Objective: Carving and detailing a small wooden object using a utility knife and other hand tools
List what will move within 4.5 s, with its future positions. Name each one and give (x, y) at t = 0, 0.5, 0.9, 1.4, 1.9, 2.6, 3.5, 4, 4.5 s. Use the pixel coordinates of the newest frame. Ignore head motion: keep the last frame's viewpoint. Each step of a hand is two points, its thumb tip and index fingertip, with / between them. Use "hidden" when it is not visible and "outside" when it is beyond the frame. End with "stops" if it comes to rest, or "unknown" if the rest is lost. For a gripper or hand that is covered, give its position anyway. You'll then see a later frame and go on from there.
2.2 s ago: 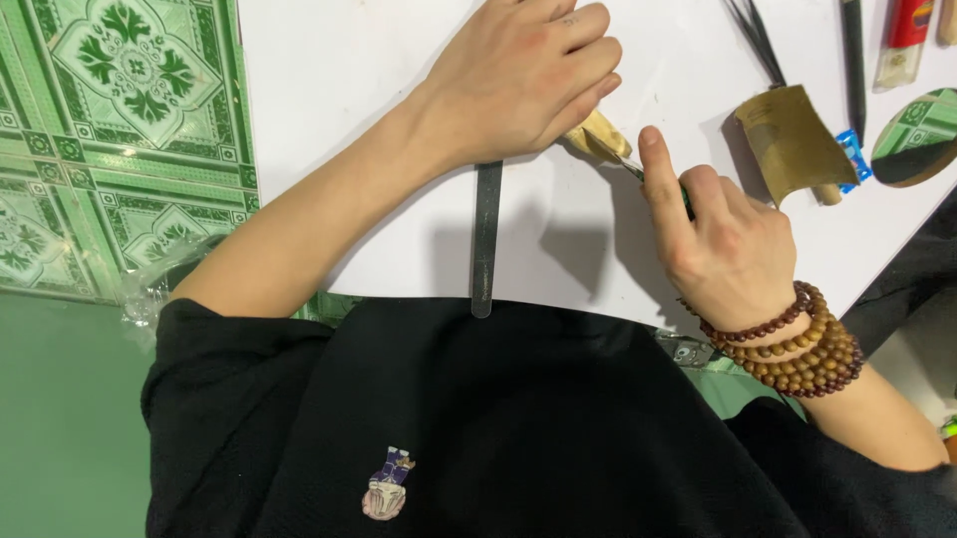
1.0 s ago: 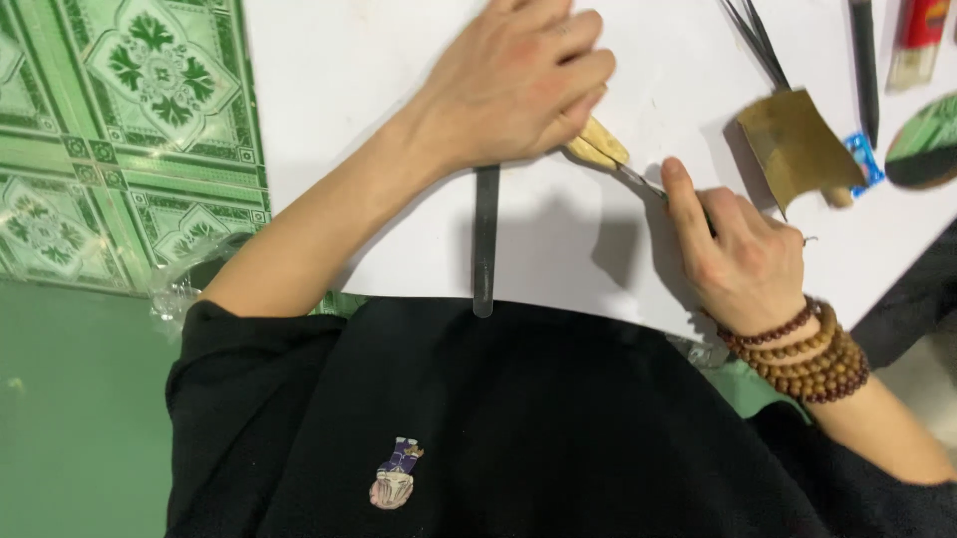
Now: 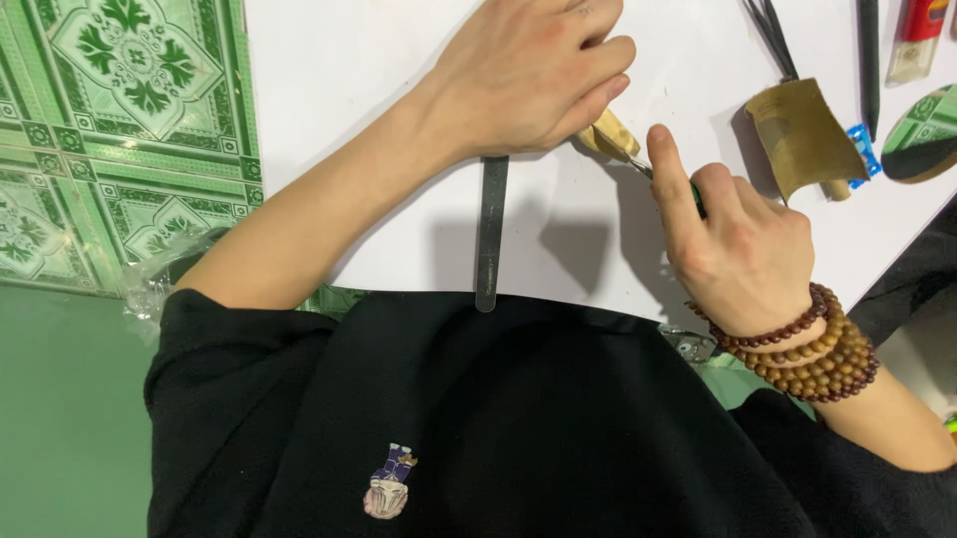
green utility knife: (695, 200) (694, 199) (689, 195) (708, 217) (677, 213) (669, 208) (677, 215) (677, 209) (699, 225)
left hand: (622, 83)/(595, 69) (609, 79)/(592, 69) (612, 86)/(594, 72) (613, 74)/(586, 70) (613, 76)/(583, 75) (614, 72)/(590, 67) (619, 74)/(588, 69) (624, 82)/(595, 70) (631, 87)/(594, 102)
right hand: (715, 196)/(661, 129) (706, 177)/(663, 141) (679, 178)/(665, 149) (715, 204)/(677, 164) (668, 221)/(682, 176) (682, 203)/(678, 169) (673, 220)/(681, 181) (675, 216)/(677, 174) (702, 230)/(693, 191)

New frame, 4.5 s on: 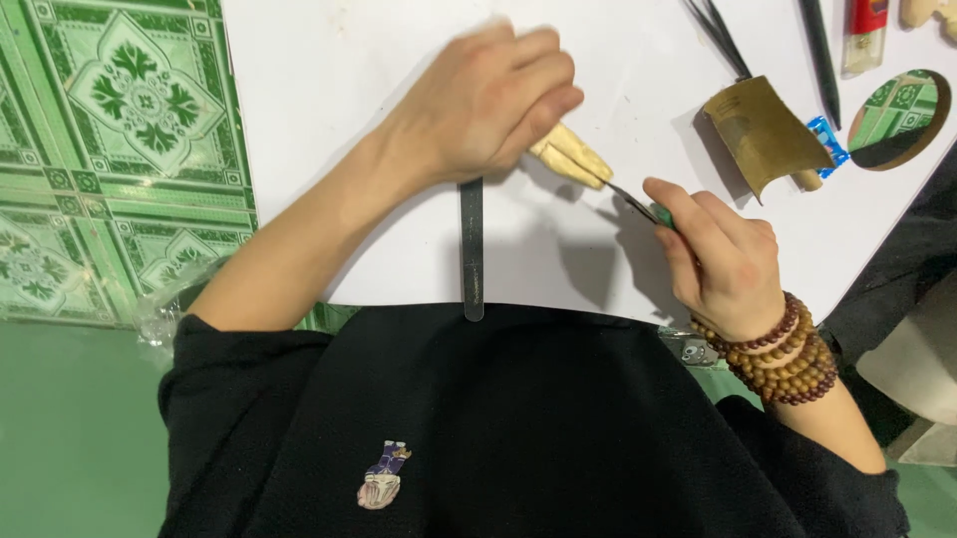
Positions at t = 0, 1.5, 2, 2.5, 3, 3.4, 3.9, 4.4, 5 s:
pale carved wooden piece: (565, 154) (604, 171) (590, 201) (591, 202) (593, 224) (593, 213) (591, 206) (589, 195) (589, 184)
green utility knife: (665, 218) (703, 292) (712, 305) (706, 305) (695, 314) (683, 283) (682, 278) (728, 260) (688, 236)
left hand: (579, 91)/(550, 108) (613, 161)/(564, 145) (598, 158)/(570, 158) (604, 163)/(562, 163) (601, 176)/(579, 195) (596, 163)/(562, 184) (608, 170)/(549, 171) (588, 150)/(552, 176) (597, 150)/(554, 153)
right hand: (669, 222)/(656, 185) (689, 242)/(645, 191) (684, 258)/(629, 231) (677, 258)/(622, 228) (676, 274)/(617, 254) (665, 304)/(662, 243) (673, 301)/(648, 231) (730, 285)/(709, 203) (693, 224)/(682, 198)

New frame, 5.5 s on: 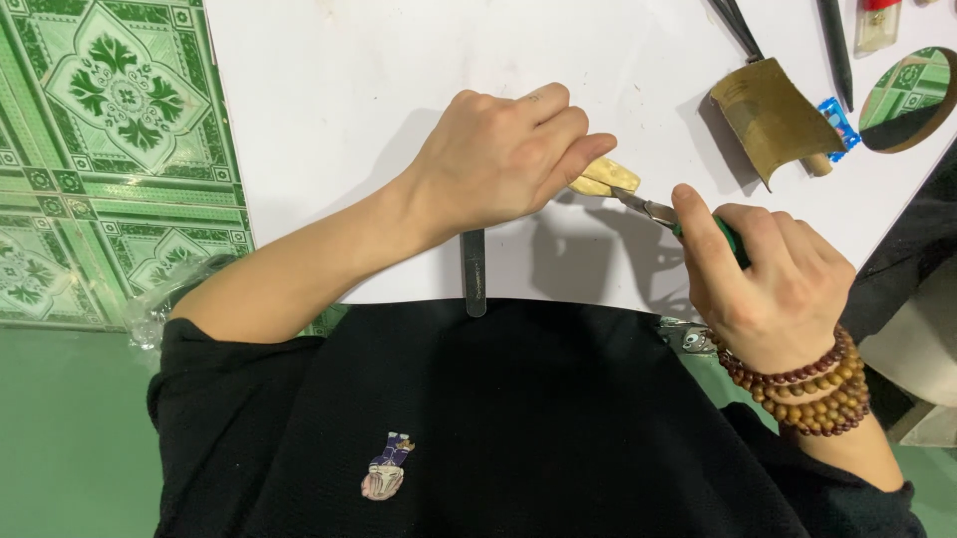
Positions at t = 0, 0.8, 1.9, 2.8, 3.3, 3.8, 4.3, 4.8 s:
pale carved wooden piece: (600, 176) (598, 179) (602, 194) (558, 66) (566, 71) (572, 79) (578, 86) (588, 91)
green utility knife: (715, 232) (699, 232) (704, 217) (699, 209) stops
black tweezers: (740, 28) (740, 28) (740, 28) (740, 28) (747, 4) (710, 84) (706, 148) (728, 133)
left hand: (607, 143)/(555, 149) (604, 141)/(555, 150) (611, 163)/(553, 158) (589, 96)/(558, 49) (576, 99)/(571, 35) (572, 100)/(572, 35) (582, 101)/(574, 33) (574, 102)/(584, 45)
right hand: (695, 206)/(681, 189) (694, 223)/(684, 193) (690, 233)/(671, 197) (691, 127)/(711, 93) (714, 20)/outside (700, 108)/(711, 89) (683, 132)/(687, 116) (688, 125)/(692, 112)

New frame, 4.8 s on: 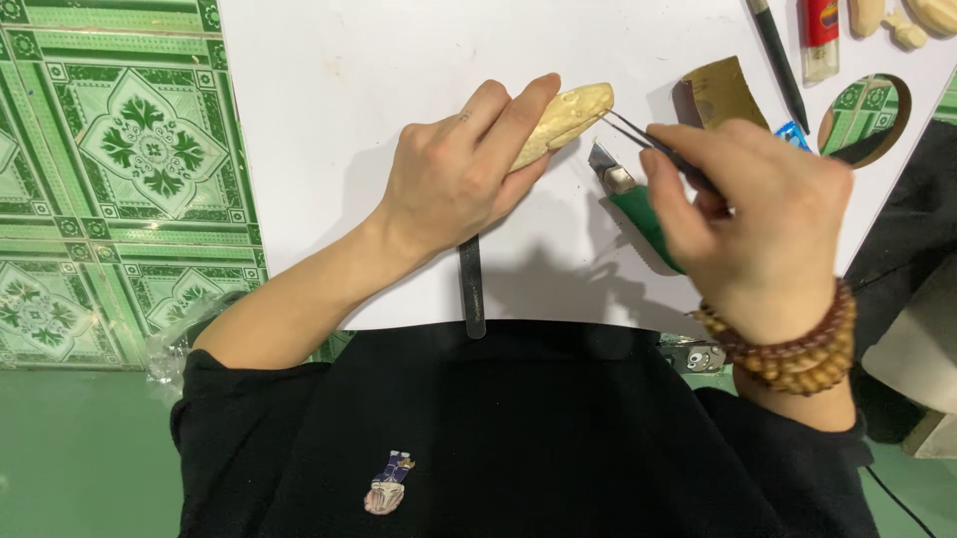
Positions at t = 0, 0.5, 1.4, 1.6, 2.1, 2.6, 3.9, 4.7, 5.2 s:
pale carved wooden piece: (559, 123) (556, 143) (560, 164) (561, 172) (565, 193) (527, 137) (548, 159) (558, 172) (558, 167)
black tweezers: (667, 151) (705, 144) (703, 174) (701, 170) (686, 194) (719, 153) (622, 156) stops
black pen-style craft knife: (779, 60) (779, 60) (779, 60) (779, 60) (779, 60) (779, 60) (699, 160) (667, 166) (677, 163)
left hand: (549, 133)/(552, 85) (566, 162)/(560, 104) (560, 179)/(566, 127) (564, 189)/(570, 133) (567, 215)/(586, 161) (548, 175)/(557, 106) (554, 178)/(564, 117) (558, 191)/(572, 131) (557, 186)/(568, 125)
right hand: (646, 147)/(650, 136) (678, 145)/(670, 139) (674, 172)/(663, 164) (682, 172)/(665, 160) (685, 192)/(655, 187) (743, 145)/(725, 170) (711, 167)/(698, 148) (677, 154)/(654, 148) (712, 161)/(671, 147)

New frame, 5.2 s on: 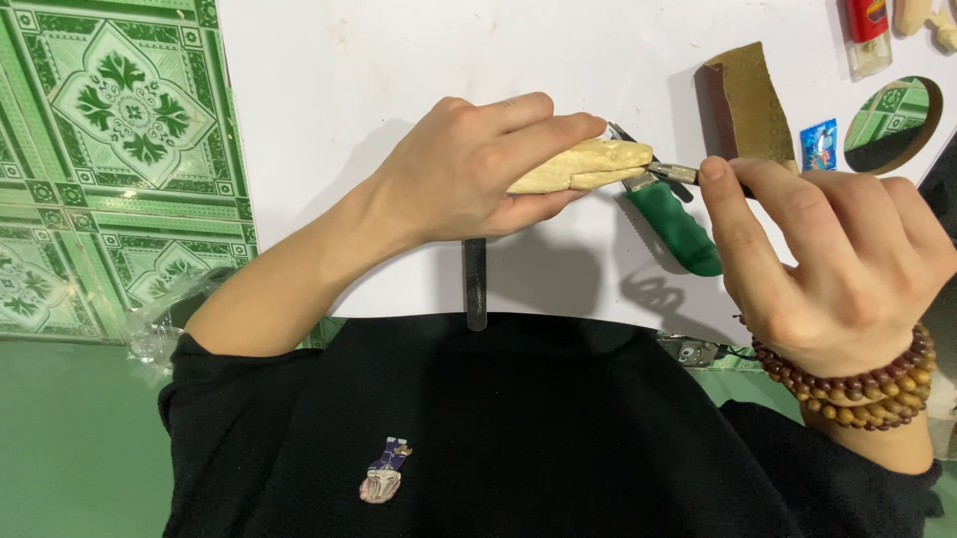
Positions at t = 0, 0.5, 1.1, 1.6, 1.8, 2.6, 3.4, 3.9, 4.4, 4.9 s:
black pen-style craft knife: (725, 181) (722, 184) (725, 184) (723, 201) (720, 197) (730, 198) (727, 199) (738, 201) (723, 210) (730, 204)
right hand: (750, 174)/(707, 156) (724, 169)/(694, 162) (732, 164)/(705, 168) (727, 181)/(706, 171) (729, 179)/(701, 173) (722, 185)/(711, 173) (716, 199)/(710, 173) (726, 193)/(723, 170) (705, 196)/(703, 177) (709, 189)/(716, 174)

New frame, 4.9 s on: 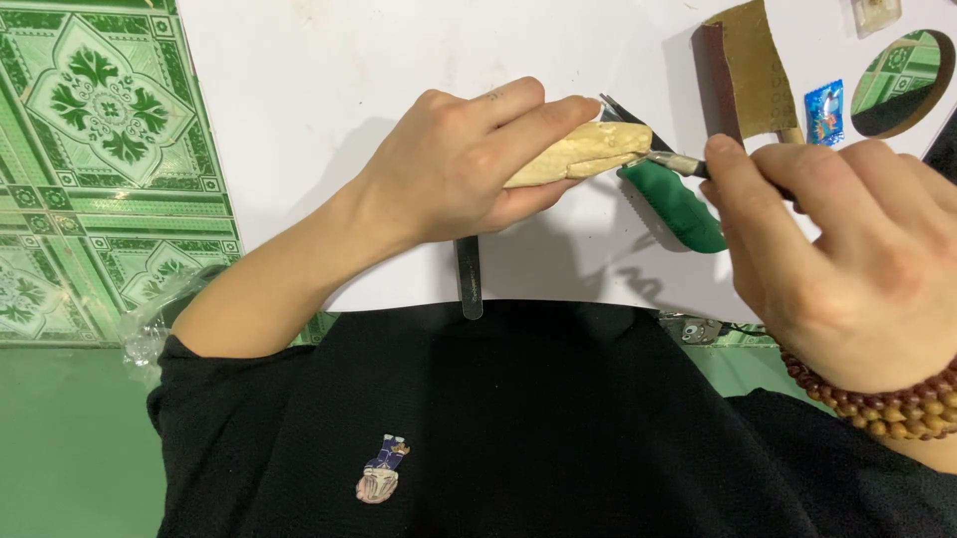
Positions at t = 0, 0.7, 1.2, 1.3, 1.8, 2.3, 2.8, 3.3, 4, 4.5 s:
pale carved wooden piece: (577, 154) (568, 156) (568, 157) (566, 154) (554, 120) (553, 111) (556, 110) (561, 111) (547, 81) (548, 72)
black pen-style craft knife: (733, 176) (698, 169) (700, 170) (699, 168) (658, 137) (635, 133) (629, 132) (635, 133) (688, 148) (618, 143)
left hand: (571, 169)/(588, 104) (565, 173)/(578, 116) (558, 179)/(580, 119) (558, 176)/(580, 119) (554, 151)/(556, 88) (554, 142)/(556, 79) (554, 145)/(553, 81) (555, 143)/(556, 82) (557, 108)/(551, 48) (571, 116)/(576, 36)
right hand: (710, 161)/(717, 145) (678, 125)/(663, 145) (657, 166)/(665, 143) (653, 154)/(663, 144) (622, 113)/(625, 107) (635, 106)/(597, 89) (638, 114)/(603, 88) (627, 109)/(621, 93) (676, 143)/(673, 118) (611, 143)/(618, 109)

